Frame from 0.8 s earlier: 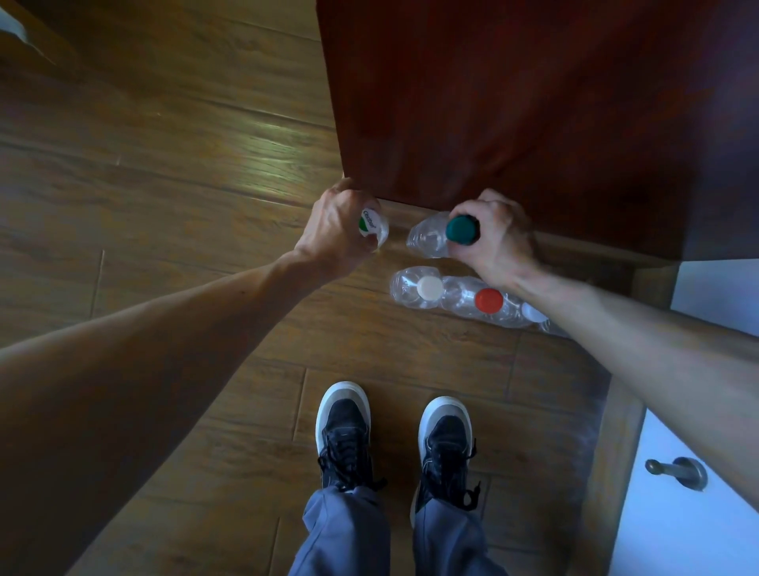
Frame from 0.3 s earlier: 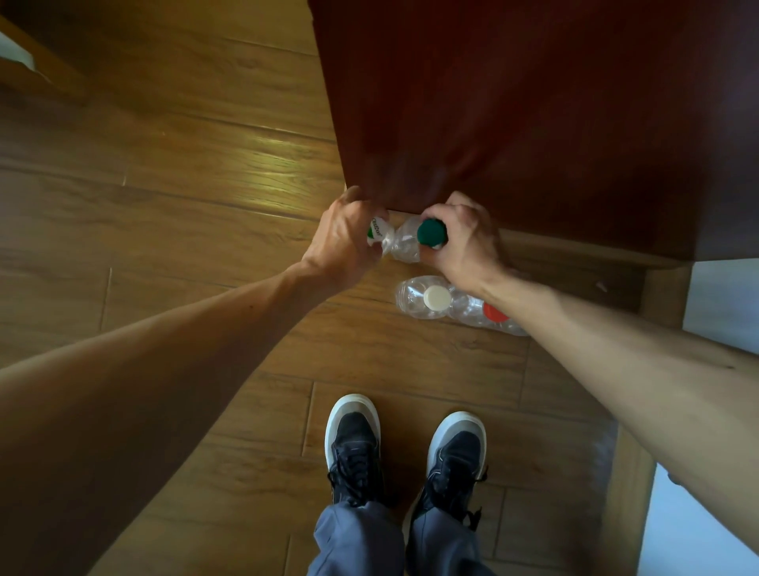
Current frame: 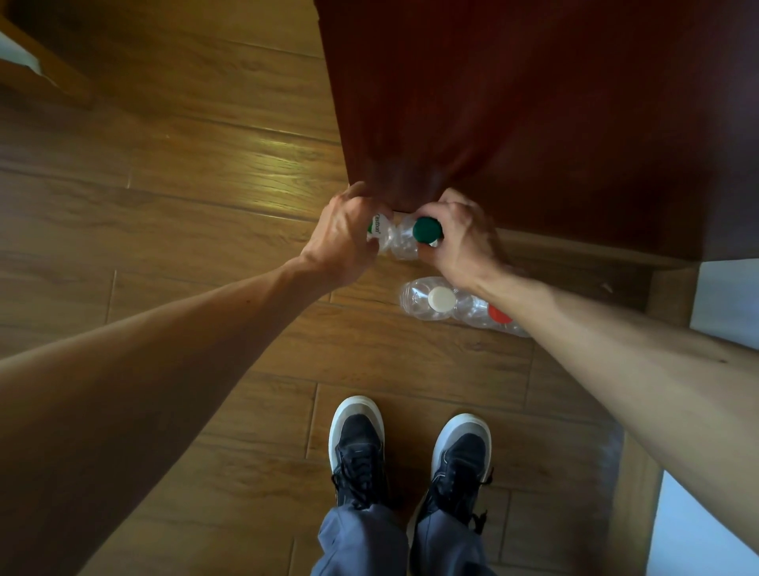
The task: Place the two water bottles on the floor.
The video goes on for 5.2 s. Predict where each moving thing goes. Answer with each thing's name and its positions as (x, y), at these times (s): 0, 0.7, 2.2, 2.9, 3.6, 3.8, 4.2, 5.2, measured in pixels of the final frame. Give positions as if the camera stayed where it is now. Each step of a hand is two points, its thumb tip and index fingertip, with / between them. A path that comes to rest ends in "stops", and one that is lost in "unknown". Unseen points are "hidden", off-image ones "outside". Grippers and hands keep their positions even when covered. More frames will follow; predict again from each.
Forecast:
small clear bottle with red cap: (484, 311) (484, 311) (484, 311) (484, 311) (489, 310) (491, 308) (488, 301) (472, 249)
clear bottle with red cap: hidden hidden (664, 340) (652, 341) (635, 336) (633, 335) (627, 330) (546, 257)
left hand: (368, 241)/(385, 218) (367, 234)/(378, 200) (481, 313)/(483, 279) (491, 326)/(498, 300) (495, 321)/(503, 299) (496, 320)/(505, 305) (490, 316)/(501, 296) (476, 256)/(483, 241)
right hand: (415, 244)/(417, 217) (427, 238)/(427, 202) (593, 329)/(601, 288) (671, 357)/(687, 324) (645, 352)/(657, 318) (646, 349)/(656, 321) (639, 345)/(649, 315) (563, 266)/(568, 239)

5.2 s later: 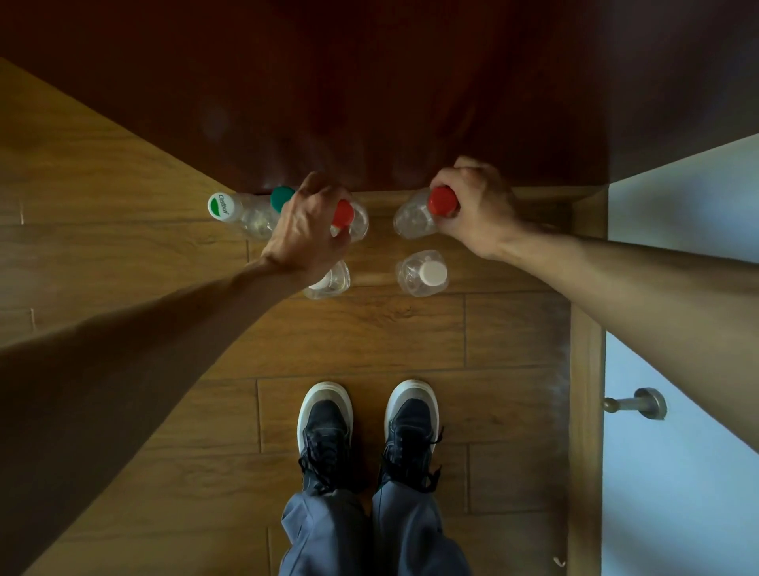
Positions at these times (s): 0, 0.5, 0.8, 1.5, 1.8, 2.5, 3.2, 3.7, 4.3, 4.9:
clear bottle with red cap: (423, 211) (387, 210) stops
clear bottle with white cap: (327, 279) (327, 279) (327, 279) (327, 279) (327, 279) (320, 278) (331, 282) (390, 282) (458, 248) (477, 217)
square clear bottle with white cap: (423, 273) (423, 273) (423, 273) (423, 273) (423, 273) (419, 273) (420, 275) (445, 267) (486, 235) (484, 214)
left hand: (342, 226)/(346, 208) (334, 217)/(343, 201) (333, 216)/(343, 205) (331, 230)/(324, 198) (326, 262)/(317, 233) (320, 293)/(322, 262) (327, 299)/(330, 272) (374, 301)/(376, 271) (434, 269)/(439, 243) (454, 233)/(457, 208)
right hand: (431, 218)/(433, 189) (390, 209)/(387, 194) (385, 215)/(384, 196) (386, 227)/(394, 176) (400, 245)/(405, 213) (428, 293)/(427, 265) (430, 289)/(424, 263) (454, 282)/(456, 257) (503, 248)/(508, 224) (499, 230)/(506, 200)

